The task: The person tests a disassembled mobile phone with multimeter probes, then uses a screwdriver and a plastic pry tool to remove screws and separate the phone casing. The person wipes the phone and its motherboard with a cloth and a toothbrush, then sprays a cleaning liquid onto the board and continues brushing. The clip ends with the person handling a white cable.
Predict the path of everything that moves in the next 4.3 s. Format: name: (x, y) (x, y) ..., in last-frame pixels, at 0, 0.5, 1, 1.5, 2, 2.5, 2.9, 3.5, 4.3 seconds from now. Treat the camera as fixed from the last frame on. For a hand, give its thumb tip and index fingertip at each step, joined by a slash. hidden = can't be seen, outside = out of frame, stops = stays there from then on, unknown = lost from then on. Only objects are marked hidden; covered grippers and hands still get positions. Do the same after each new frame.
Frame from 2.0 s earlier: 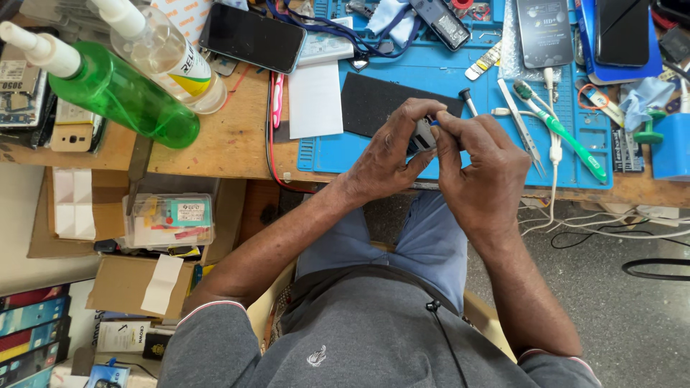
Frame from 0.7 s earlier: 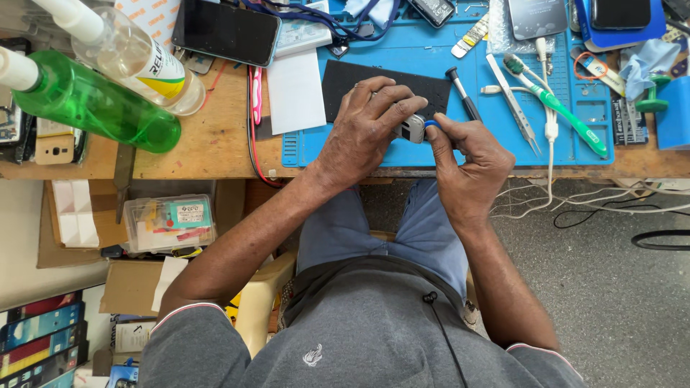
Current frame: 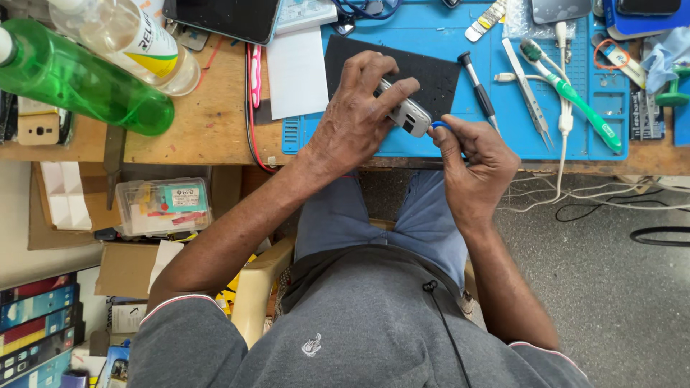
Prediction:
grey phone housing: (406, 112) (396, 116) (398, 121) (399, 125) (399, 115) (395, 121) (392, 112) (398, 74) (399, 81)
blue plastic pry pick: (438, 126) (424, 133) (422, 134) hidden hidden hidden hidden (419, 71) (420, 84)
left hand: (390, 120)/(413, 83) (415, 142)/(397, 94) (411, 144)/(399, 94) (412, 146)/(399, 84) (420, 142)/(374, 52) (422, 143)/(363, 46) (420, 140)/(343, 35) (418, 124)/(372, 8) (417, 101)/(396, 33)
right hand: (437, 129)/(445, 117) (425, 138)/(433, 130) (422, 143)/(429, 135) (415, 132)/(417, 118) (407, 106)/(410, 92) (384, 69)/(383, 62) (384, 35)/(382, 25) (411, 118)/(424, 59) (421, 89)/(432, 77)

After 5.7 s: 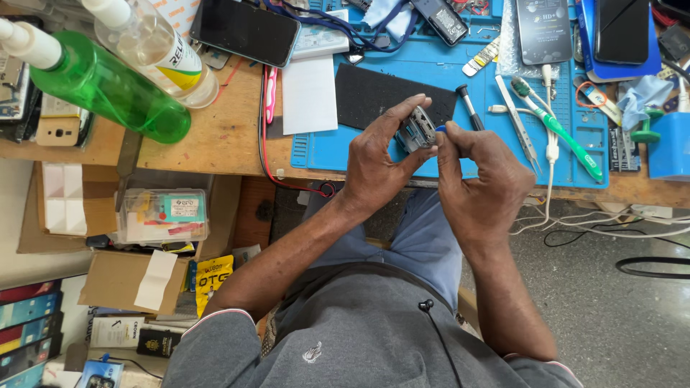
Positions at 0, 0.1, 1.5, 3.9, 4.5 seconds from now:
grey phone housing: (416, 129) (421, 135) (392, 112) (394, 126) (390, 124)
phone circuit board with screen: hidden hidden (392, 111) (396, 125) (392, 124)
dark phone front cover with keypad: (426, 124) (430, 130) (499, 81) (517, 98) (517, 98)
light blue cloth: (644, 99) (644, 99) (644, 99) hidden (575, 106)
left hand: (437, 152)/(423, 97) (437, 155)/(426, 101) (383, 126)/(379, 65) (382, 150)/(392, 94) (388, 150)/(390, 95)
right hand: (440, 132)/(450, 127) (440, 131)/(449, 123) (501, 124)/(525, 90) unknown

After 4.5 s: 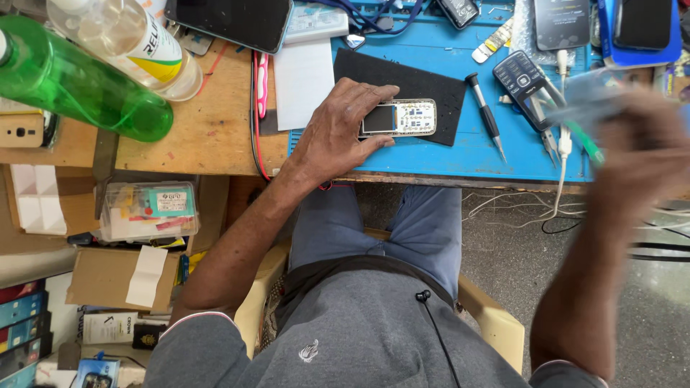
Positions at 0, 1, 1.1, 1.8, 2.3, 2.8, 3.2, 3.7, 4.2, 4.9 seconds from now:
grey phone housing: (395, 117) (387, 119) (389, 119) (378, 117) (395, 117) (396, 117) (390, 104) (378, 113) (307, 95) (356, 105)
phone circuit board with screen: (397, 117) (393, 119) (395, 118) (382, 117) (397, 117) (398, 117) (395, 107) (380, 115) (308, 97) (356, 107)
light blue cloth: (591, 99) (432, 115) (424, 124) (402, 128) (441, 128) (458, 120) (427, 127) (418, 75) (538, 92) (592, 81)
left hand: (391, 145)/(395, 86) (390, 143)/(386, 97) (390, 142)/(386, 97) (387, 136)/(385, 95) (390, 142)/(385, 95) (388, 140)/(394, 93) (389, 123)/(387, 62) (319, 64)/(375, 55) (233, 41)/(283, 34) (311, 60)/(372, 47)
right hand: (582, 112)/(591, 93) (388, 178)/(407, 114) (391, 188)/(410, 122) (384, 172)/(414, 106) (451, 128)/(455, 120) (469, 107)/(472, 95) (423, 118)/(425, 102) (422, 84)/(419, 64) (543, 105)/(556, 76) (545, 165)/(560, 178)

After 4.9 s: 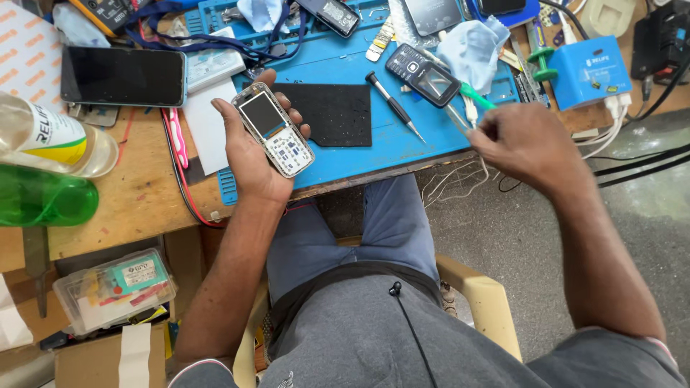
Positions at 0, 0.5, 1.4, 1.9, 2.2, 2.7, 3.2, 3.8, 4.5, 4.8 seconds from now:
grey phone housing: (273, 129) (259, 132) (273, 133) (283, 131) (282, 132) (283, 131) (281, 132) (282, 131) (286, 135) (287, 138)
phone circuit board with screen: (274, 131) (261, 133) (274, 135) (284, 133) (284, 133) (285, 134) (283, 136) (283, 134) (288, 138) (288, 141)
dark phone front cover with keypad: (424, 75) (416, 67) (289, 32) stops
metal tweezers: (459, 119) (457, 111) (453, 96) (452, 87) (389, 132) (382, 139) (377, 134) (386, 139) (364, 135) (349, 116)
left hand: (215, 102)/(270, 73) (200, 110)/(247, 79) (215, 106)/(263, 80) (228, 101)/(275, 83) (228, 102)/(274, 88) (231, 103)/(279, 89) (225, 103)/(279, 92) (223, 103)/(280, 92) (227, 105)/(284, 96) (231, 105)/(289, 103)
right hand: (464, 133)/(482, 140) (429, 97)/(442, 53) (454, 98)/(464, 94) (400, 116)/(427, 89) (340, 145)/(353, 130) (333, 150)/(345, 138) (333, 144)/(348, 139) (336, 131)/(352, 124) (317, 126)/(331, 121) (321, 116)/(339, 115)

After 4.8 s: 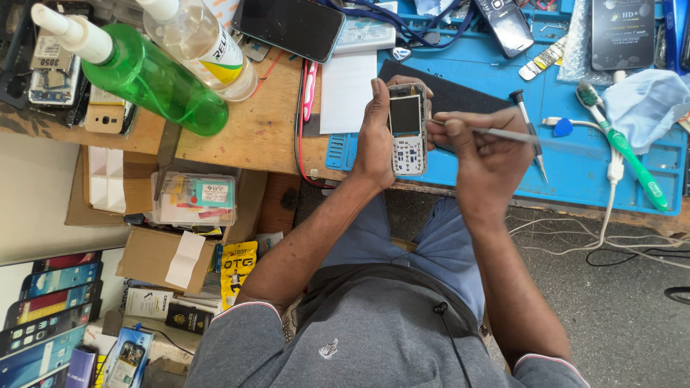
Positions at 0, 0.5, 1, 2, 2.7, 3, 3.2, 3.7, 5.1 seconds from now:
grey phone housing: (408, 129) (411, 130) (415, 130) (406, 118) (402, 110) (398, 110) (400, 116) (396, 115) (391, 136)
phone circuit board with screen: (408, 133) (411, 133) (414, 134) (410, 115) (407, 111) (404, 108) (405, 117) (402, 112) (400, 129)
metal tweezers: (491, 131) (520, 148) (488, 164) (477, 172) (434, 200) (433, 204) (486, 164) (469, 163) (473, 182)
left hand: (373, 80)/(424, 97) (376, 78)/(431, 96) (380, 87)/(431, 96) (366, 82)/(430, 85) (371, 86)/(416, 82) (368, 93)/(401, 80) (360, 88)/(407, 76) (362, 93)/(413, 83) (347, 91)/(391, 101)
right hand: (453, 120)/(471, 125) (464, 121)/(485, 121) (441, 123)/(456, 127) (420, 143)/(438, 142) (397, 151)/(412, 157) (404, 151)/(417, 158) (426, 138)/(444, 138) (411, 133)/(427, 132) (418, 152)/(431, 148)

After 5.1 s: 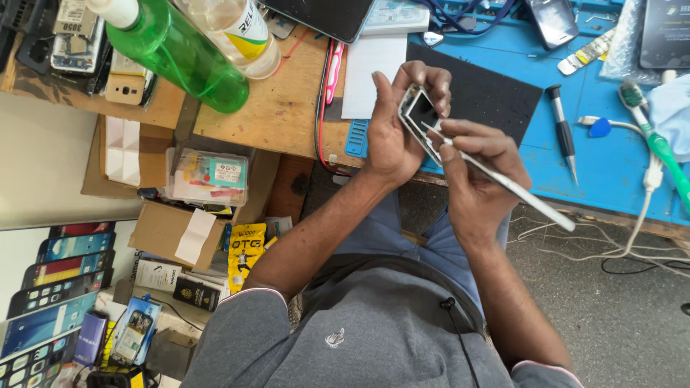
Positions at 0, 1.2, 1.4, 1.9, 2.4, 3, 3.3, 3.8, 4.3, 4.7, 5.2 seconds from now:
grey phone housing: (418, 125) (440, 130) (451, 131) (441, 142) (425, 127) (389, 65) (384, 69) (395, 66) stops
phone circuit board with screen: (426, 119) (440, 109) (452, 114) (450, 129) (438, 127) (542, 104) (533, 102) (507, 136) (467, 108) (463, 113) (470, 115)
metal tweezers: (500, 179) (424, 189) (434, 191) (554, 195) (484, 199) (617, 165) (592, 160) (579, 160) (629, 127) (621, 124) (621, 124)
left hand: (374, 75)/(419, 89) (364, 78)/(400, 92) (384, 77)/(413, 90) (395, 73)/(414, 84) (366, 90)/(436, 70) outside/(414, 12) outside/(408, 12) (466, 139)/(536, 98) (449, 133)/(467, 86) (446, 133)/(455, 95) (458, 136)/(468, 101)
right hand: (444, 144)/(458, 140) (399, 156)/(399, 152) (413, 148)/(406, 143) (497, 142)/(501, 129) (437, 159)/(470, 137) (575, 126)/(545, 137) (573, 123)/(534, 128) (557, 129)/(511, 134) (609, 160)/(638, 156) (594, 160)/(621, 146) (618, 157)/(630, 138)

